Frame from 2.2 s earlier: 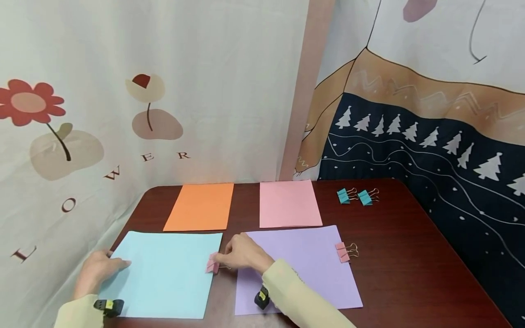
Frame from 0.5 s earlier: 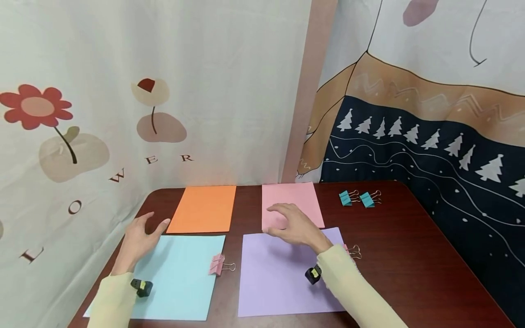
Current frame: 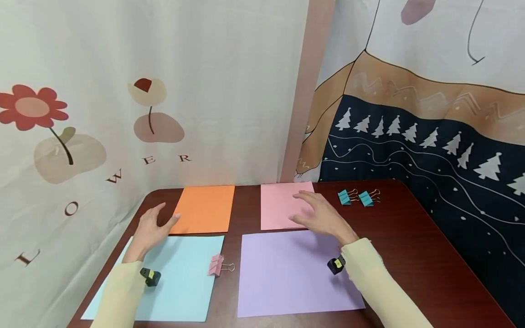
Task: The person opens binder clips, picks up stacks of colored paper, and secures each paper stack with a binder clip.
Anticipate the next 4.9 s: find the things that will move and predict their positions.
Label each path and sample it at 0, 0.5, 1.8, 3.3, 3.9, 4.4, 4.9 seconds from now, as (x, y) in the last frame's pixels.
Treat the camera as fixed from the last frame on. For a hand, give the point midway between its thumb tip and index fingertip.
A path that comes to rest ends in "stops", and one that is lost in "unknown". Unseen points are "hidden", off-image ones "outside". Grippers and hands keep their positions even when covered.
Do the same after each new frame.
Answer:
left hand: (163, 210) (171, 205) (185, 210) stops
right hand: (285, 207) (302, 198) (351, 186) (370, 191) (369, 190) (370, 188) (374, 188)

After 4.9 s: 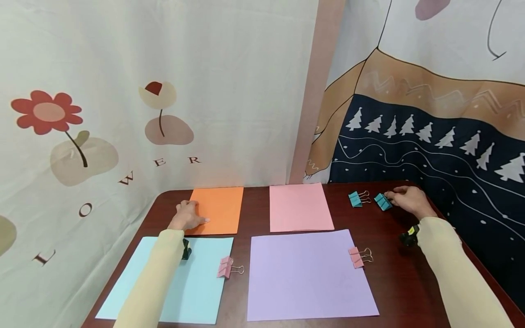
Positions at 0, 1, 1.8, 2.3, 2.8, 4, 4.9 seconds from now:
orange paper stack: (212, 210) (212, 210) (212, 210) (212, 210) (212, 210) (220, 199) (233, 194)
teal binder clip: (383, 201) (382, 190) (376, 186) (373, 186) (370, 185) (353, 188) (336, 185)
left hand: (194, 212) (188, 217) (188, 217) (184, 216) (183, 215) (194, 202) (208, 200)
right hand: (386, 190) (386, 188) (380, 186) (378, 186) (376, 186) (356, 189) (340, 187)

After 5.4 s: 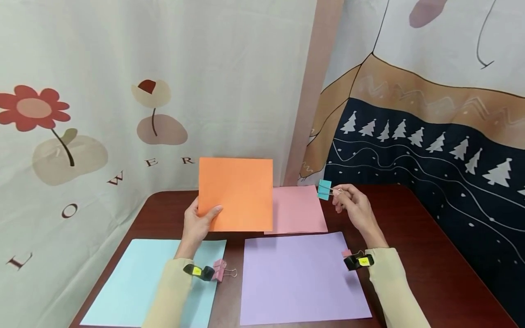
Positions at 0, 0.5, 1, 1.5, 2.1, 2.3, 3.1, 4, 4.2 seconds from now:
orange paper stack: (236, 194) (242, 194) (248, 195) (255, 197) (261, 199) (260, 199) (266, 202) (251, 201) (246, 201)
teal binder clip: (325, 190) (316, 192) (311, 193) (309, 194) (306, 195) (307, 195) (303, 197) (285, 195) (280, 195)
left hand: (209, 200) (215, 200) (221, 201) (228, 203) (233, 203) (233, 204) (238, 206) (217, 203) (214, 204)
right hand: (328, 190) (321, 192) (316, 193) (314, 194) (311, 195) (310, 195) (306, 197) (286, 192) (281, 191)

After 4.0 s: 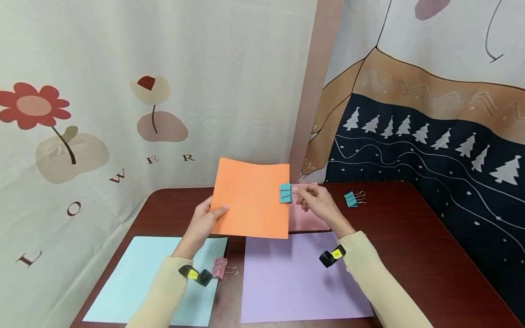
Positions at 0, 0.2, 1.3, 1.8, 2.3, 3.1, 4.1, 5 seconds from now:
orange paper stack: (252, 199) (247, 199) (222, 201) (213, 204) (208, 208) (205, 211) stops
teal binder clip: (286, 193) (281, 192) (253, 195) (244, 198) (236, 202) stops
left hand: (218, 201) (215, 201) (192, 203) (184, 206) (178, 211) (172, 217) (171, 211) (202, 188)
right hand: (287, 189) (282, 189) (251, 190) (241, 195) (234, 198) (231, 203) (234, 195) (269, 181)

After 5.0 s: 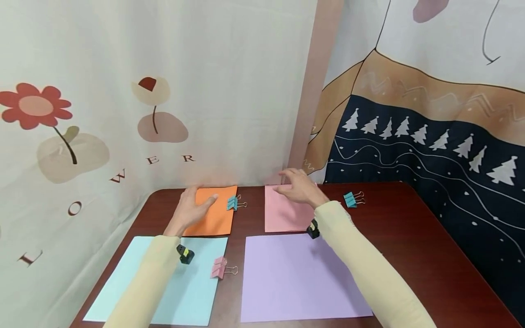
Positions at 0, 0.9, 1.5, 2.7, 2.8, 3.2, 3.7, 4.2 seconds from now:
left hand: (202, 189) (242, 184) (257, 186) (275, 212) (274, 211) stops
right hand: (269, 181) (327, 175) (352, 185) (354, 193) (353, 193) (349, 192) (353, 193) (350, 197)

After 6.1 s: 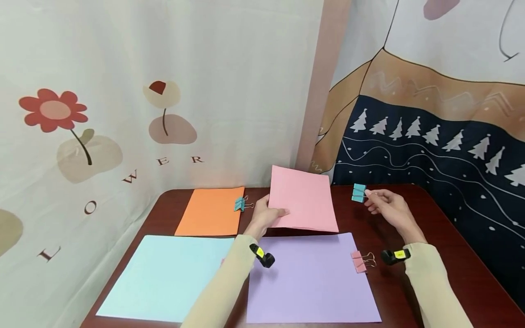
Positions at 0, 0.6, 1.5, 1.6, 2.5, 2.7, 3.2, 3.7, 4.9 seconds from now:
pink paper stack: (302, 200) (296, 195) (289, 194) (288, 194) (294, 196) (296, 198) (298, 199) (298, 200) (295, 205)
teal binder clip: (358, 193) (352, 189) (344, 191) (343, 192) (337, 193) (335, 194) (333, 194) (332, 193) (323, 198)
left hand: (277, 204) (270, 199) (265, 200) (264, 201) (268, 202) (270, 203) (271, 204) (267, 204) (267, 209)
right hand: (362, 193) (356, 188) (348, 190) (347, 191) (341, 191) (338, 192) (337, 192) (335, 191) (323, 194)

